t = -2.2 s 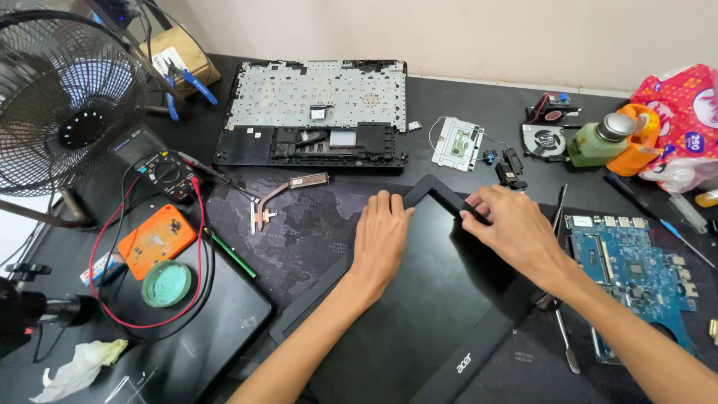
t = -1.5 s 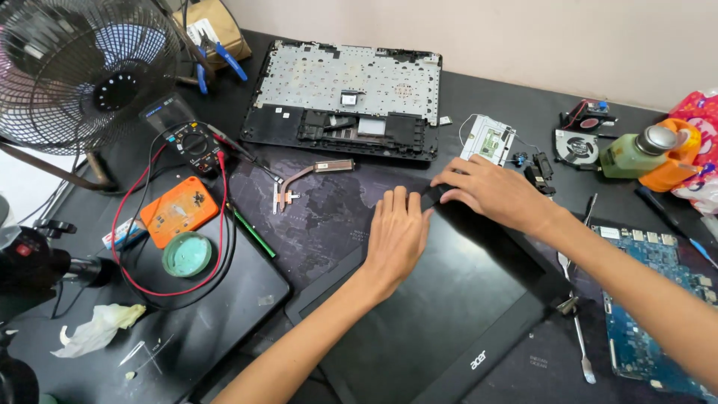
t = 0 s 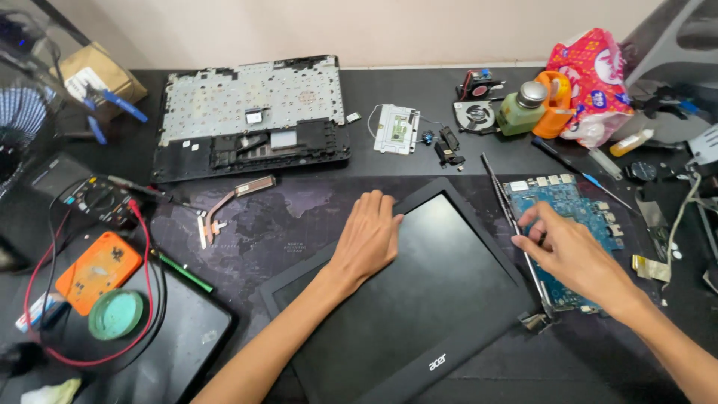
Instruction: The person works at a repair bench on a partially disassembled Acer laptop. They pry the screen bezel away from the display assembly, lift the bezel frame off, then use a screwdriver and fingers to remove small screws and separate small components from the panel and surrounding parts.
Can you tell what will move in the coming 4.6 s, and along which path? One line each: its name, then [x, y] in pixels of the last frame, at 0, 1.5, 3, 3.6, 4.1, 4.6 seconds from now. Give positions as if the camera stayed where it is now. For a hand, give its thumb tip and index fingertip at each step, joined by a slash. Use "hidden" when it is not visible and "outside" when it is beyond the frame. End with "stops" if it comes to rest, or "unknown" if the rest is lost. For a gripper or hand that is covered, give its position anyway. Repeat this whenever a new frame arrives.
black Acer laptop display assembly: [398, 305] [410, 301] [409, 300] [407, 306] [406, 296] [415, 292]
metal spudger pry tool: [532, 267] [537, 251] stops
left hand: [399, 220]/[390, 209] [405, 230]/[394, 225] [398, 236]/[375, 219] [353, 249]/[334, 236] [356, 232]/[342, 220] [377, 226]/[369, 221]
right hand: [512, 242]/[525, 229] [422, 234]/[415, 211] [417, 227]/[415, 208] [408, 232]/[410, 210] [381, 235]/[388, 214] [396, 230]/[401, 213]

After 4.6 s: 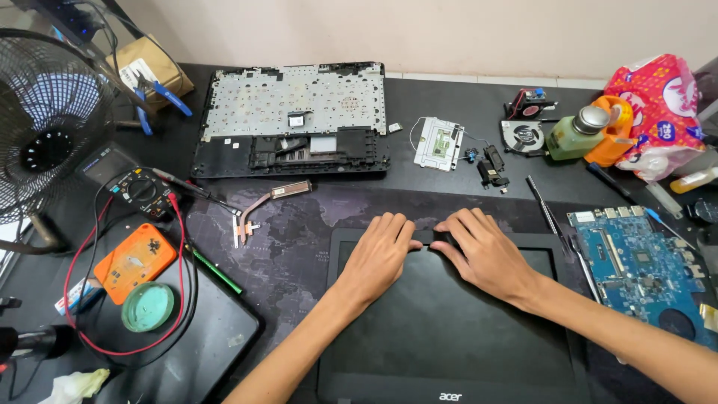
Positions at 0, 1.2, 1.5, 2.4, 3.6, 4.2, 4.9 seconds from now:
black Acer laptop display assembly: [451, 316] [446, 324] [446, 322] [460, 337] [450, 316] stops
left hand: [416, 244]/[408, 238] [374, 243]/[366, 234] [374, 245]/[363, 231] [362, 238]/[364, 227] [447, 206]/[442, 201] [425, 220]/[411, 212] [421, 212]/[413, 214]
right hand: [435, 250]/[442, 233] [392, 251]/[393, 232] [389, 252]/[390, 230] [424, 242]/[441, 233] [462, 220]/[489, 221] [460, 208]/[473, 185] [442, 211]/[440, 200]

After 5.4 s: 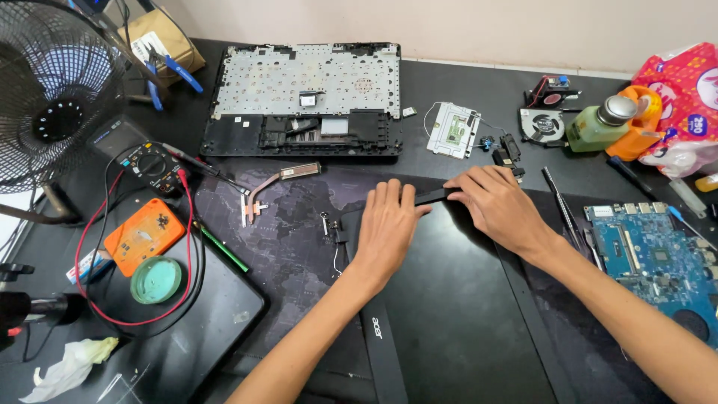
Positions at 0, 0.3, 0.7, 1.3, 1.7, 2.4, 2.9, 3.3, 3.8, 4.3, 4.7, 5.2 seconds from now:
black Acer laptop display assembly: [455, 305] [458, 308] [455, 309] [460, 305] [458, 305] [448, 306] [446, 297] [446, 297] [447, 297] [449, 288] [457, 292] [472, 285]
left hand: [428, 208]/[410, 200] [399, 209]/[391, 205] [399, 207]/[392, 206] [407, 235]/[391, 205] [400, 225]/[369, 220] [431, 201]/[406, 194] [436, 192]/[415, 196] [434, 191]/[415, 199] [425, 192]/[415, 197] [437, 196]/[413, 192] [435, 225]/[398, 209] [471, 176]/[432, 168]
right hand: [453, 201]/[453, 189] [457, 197]/[456, 183] [433, 208]/[438, 192] [458, 195]/[472, 183] [426, 194]/[440, 180] [472, 187]/[492, 178] [475, 197]/[496, 188] [473, 197]/[494, 190] [474, 193]/[495, 178] [478, 191]/[492, 181] [480, 190]/[488, 178] [515, 177]/[528, 165]

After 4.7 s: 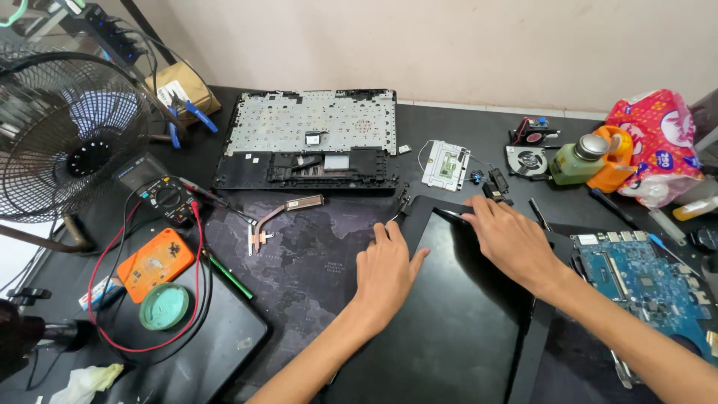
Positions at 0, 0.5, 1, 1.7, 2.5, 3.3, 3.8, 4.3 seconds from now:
black Acer laptop display assembly: [449, 314] [463, 307] [412, 334] [408, 327] [412, 323] [411, 332] [407, 330] [433, 326]
left hand: [427, 250]/[393, 235] [458, 204]/[424, 197] [473, 254]/[456, 235] [474, 261]/[451, 254] [474, 258]/[448, 245] [467, 261]/[444, 253] [469, 260]/[445, 247] [370, 284]/[357, 242]
right hand: [467, 217]/[474, 207] [497, 205]/[508, 195] [499, 282]/[521, 275] [491, 281]/[520, 284] [487, 272]/[499, 242] [480, 264]/[480, 237] [480, 259]/[480, 232] [502, 255]/[504, 233]

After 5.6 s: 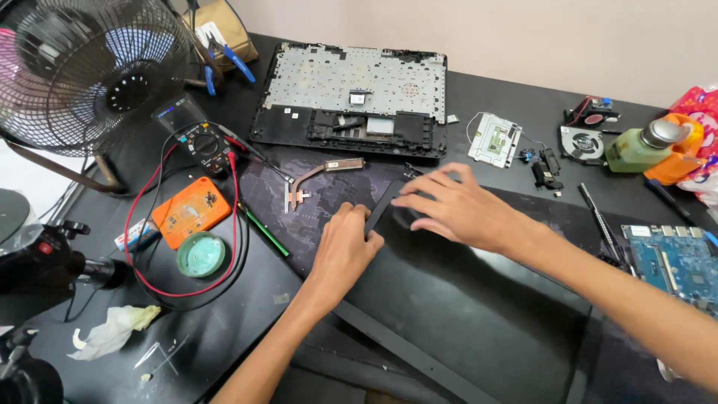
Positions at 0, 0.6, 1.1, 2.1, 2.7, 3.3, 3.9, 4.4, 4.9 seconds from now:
black Acer laptop display assembly: [471, 309] [459, 288] [462, 291] [458, 297] [459, 304] [458, 312] [457, 316] [450, 312] [444, 305]
left hand: [371, 232]/[365, 215] [375, 223]/[362, 210] [381, 210]/[374, 193] [384, 223]/[378, 194] [400, 234]/[377, 188] [405, 236]/[379, 190] [406, 237]/[386, 193] [401, 245]/[384, 205] [399, 235]/[383, 191]
right hand: [416, 230]/[402, 206] [391, 201]/[380, 198] [401, 215]/[400, 162] [400, 213]/[415, 166] [450, 255]/[478, 209] [453, 269]/[473, 220] [451, 274]/[464, 237] [448, 278]/[461, 248] [479, 310]/[486, 261]

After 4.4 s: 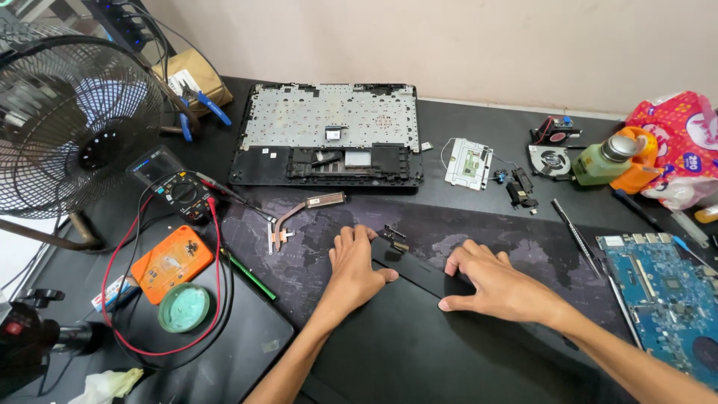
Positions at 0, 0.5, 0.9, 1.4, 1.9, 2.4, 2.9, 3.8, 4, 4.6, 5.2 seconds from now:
black Acer laptop display assembly: [449, 342] [442, 338] [460, 257] [462, 234] [467, 241] [473, 243] [464, 246] [453, 257] [447, 257] [448, 252] [444, 249]
metal spudger pry tool: [623, 309] [623, 309] [623, 309] [623, 309] [623, 309] [623, 309] [638, 310] outside outside outside outside
left hand: [393, 277]/[372, 236] [390, 269]/[369, 226] [368, 211]/[315, 163] [366, 218]/[298, 203] [465, 243]/[482, 217] [483, 253]/[494, 237] [489, 258]/[494, 254] [513, 287]/[547, 276] [519, 284]/[549, 276] [519, 289]/[552, 272] [520, 274]/[550, 267]
right hand: [443, 308]/[453, 275] [477, 340]/[478, 286] [524, 255]/[546, 202] [496, 243]/[516, 213] [506, 245]/[510, 225] [588, 370]/[583, 349] [665, 355]/[656, 318] outside outside outside [715, 296]/outside

